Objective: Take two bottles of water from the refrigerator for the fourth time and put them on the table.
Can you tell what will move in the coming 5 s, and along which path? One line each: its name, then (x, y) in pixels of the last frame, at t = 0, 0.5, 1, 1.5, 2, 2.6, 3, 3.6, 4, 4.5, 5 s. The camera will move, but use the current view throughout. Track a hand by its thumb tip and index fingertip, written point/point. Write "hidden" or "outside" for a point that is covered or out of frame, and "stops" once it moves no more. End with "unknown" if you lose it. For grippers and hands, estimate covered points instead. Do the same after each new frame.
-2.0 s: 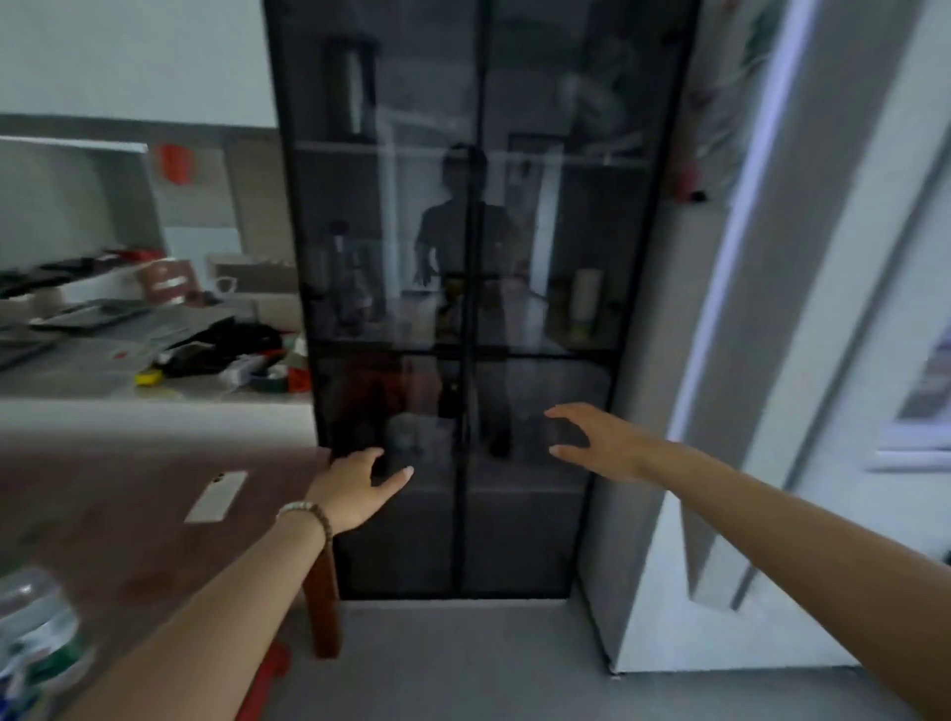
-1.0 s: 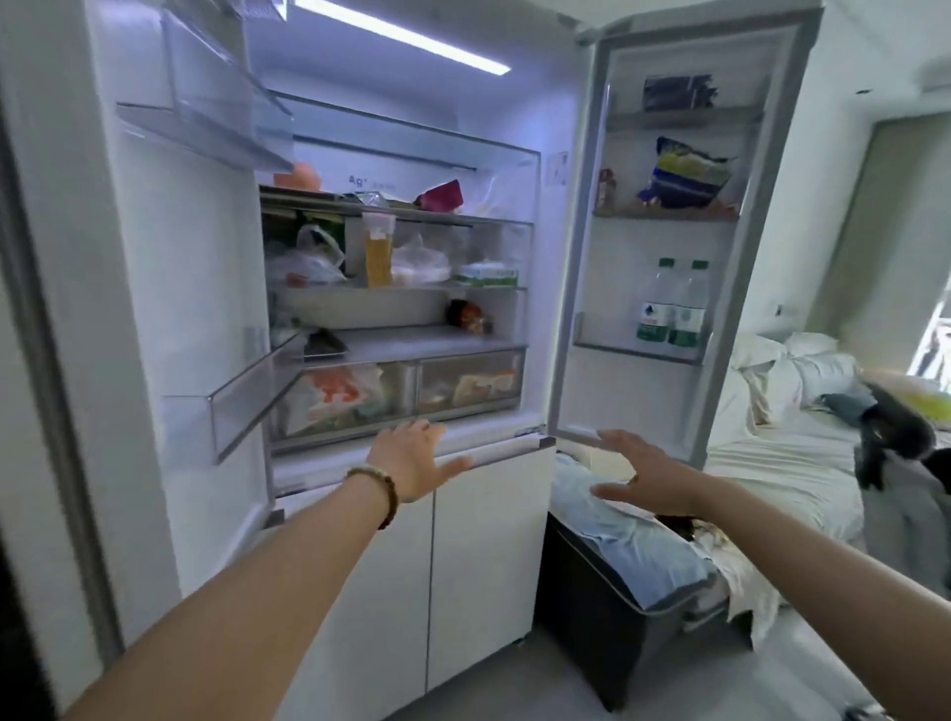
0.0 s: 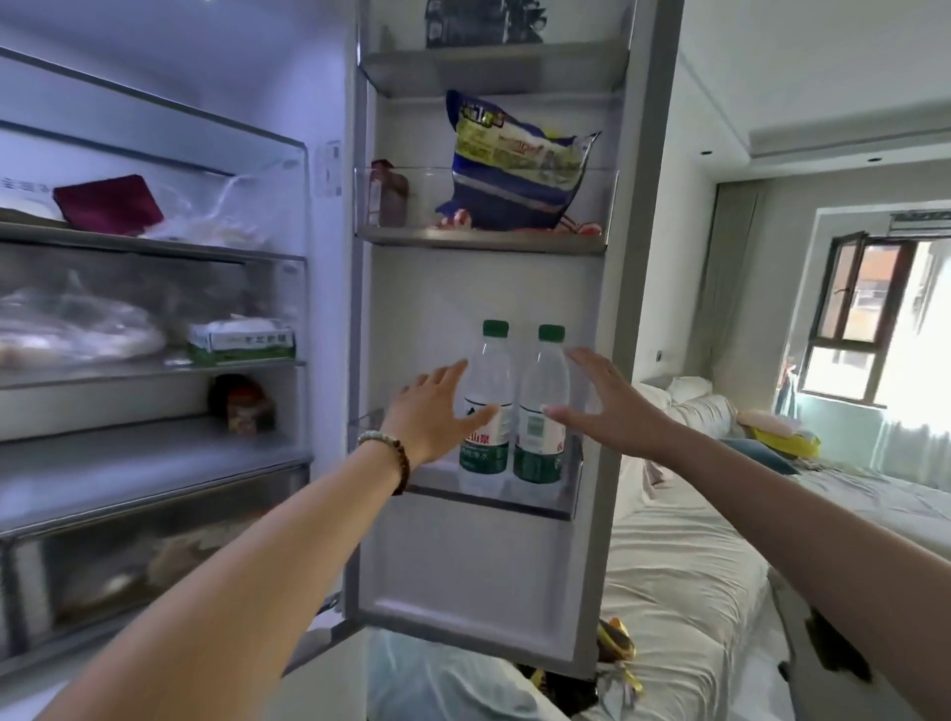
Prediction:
green-capped water bottle: (487, 404) (490, 407) (488, 392) (391, 363) hidden hidden hidden hidden hidden hidden hidden
green-capped water bottle: (542, 409) (545, 415) (538, 401) (460, 369) outside hidden hidden hidden hidden hidden hidden
left hand: (498, 406)/(467, 355) (506, 337)/(508, 340) (496, 320)/(502, 315) (405, 257)/(413, 256) unknown
right hand: (543, 408)/(562, 348) (538, 336)/(538, 342) (528, 322)/(528, 325) (459, 267)/(452, 271) unknown

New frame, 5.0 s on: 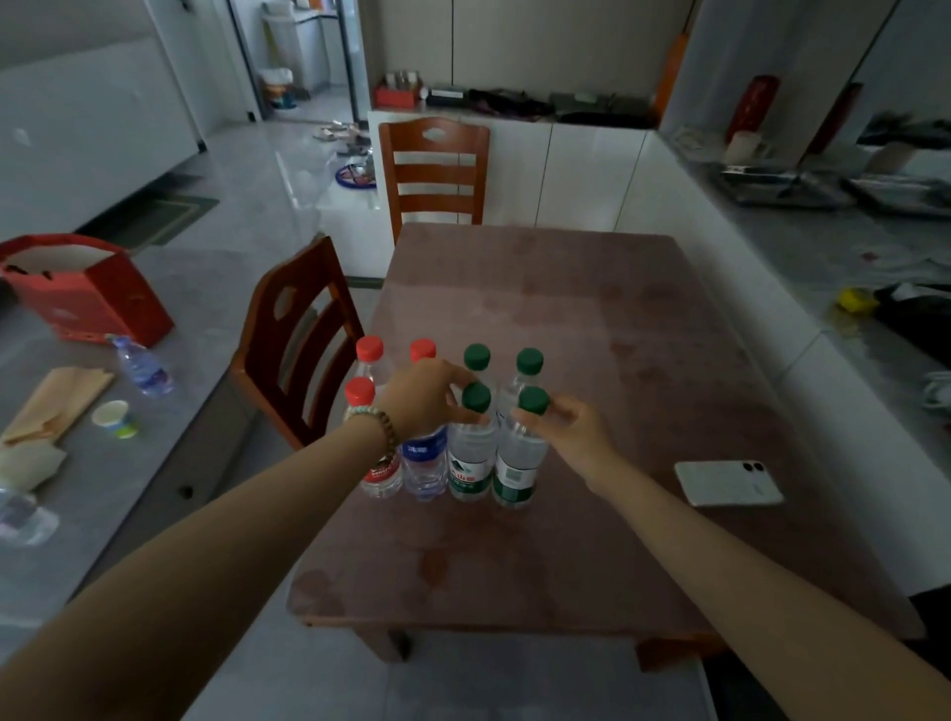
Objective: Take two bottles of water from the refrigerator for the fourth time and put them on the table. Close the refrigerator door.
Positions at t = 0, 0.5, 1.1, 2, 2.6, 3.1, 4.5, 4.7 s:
left hand: (486, 416)/(479, 390) (484, 417)/(477, 389) (482, 410)/(490, 370) outside unknown
right hand: (510, 412)/(521, 399) (510, 420)/(520, 402) (554, 422)/(577, 389) unknown

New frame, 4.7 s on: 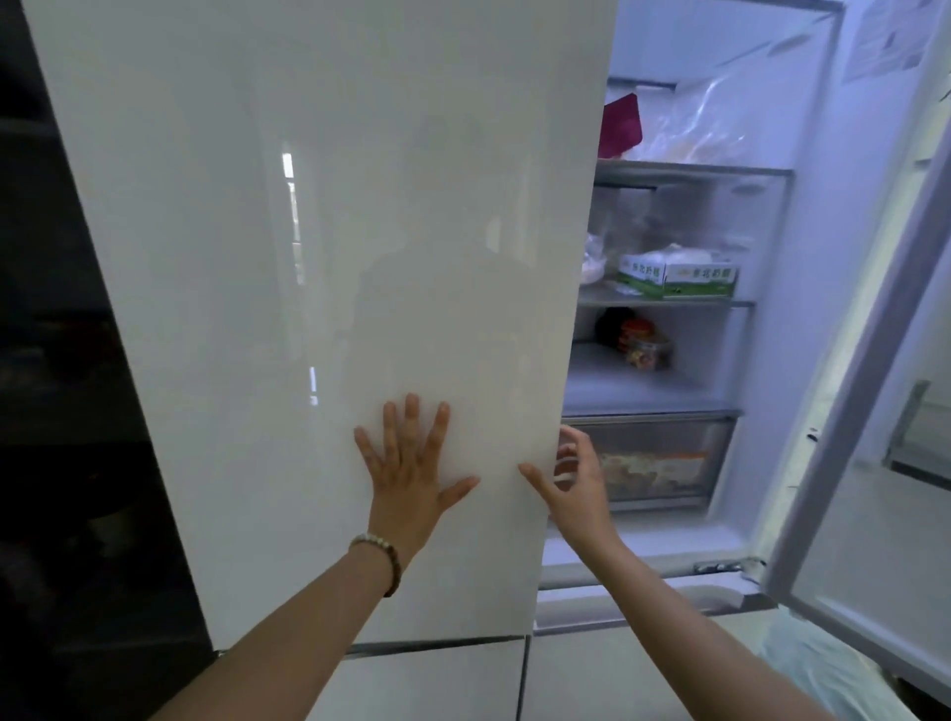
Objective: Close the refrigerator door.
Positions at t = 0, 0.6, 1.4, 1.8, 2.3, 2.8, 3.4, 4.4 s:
white left-hinged refrigerator door: (334, 320) (361, 325) hidden hidden hidden hidden hidden hidden
white right-hinged refrigerator door: (884, 401) (884, 401) (884, 401) outside outside outside (950, 274) (795, 274)
left hand: (473, 468)/(436, 400) (476, 455)/(440, 392) outside outside outside outside (774, 371)/(696, 297) (638, 383)/(603, 318)
right hand: (519, 464)/(545, 426) (518, 454)/(539, 431) outside outside outside outside (781, 476)/(803, 395) (668, 414)/(669, 342)

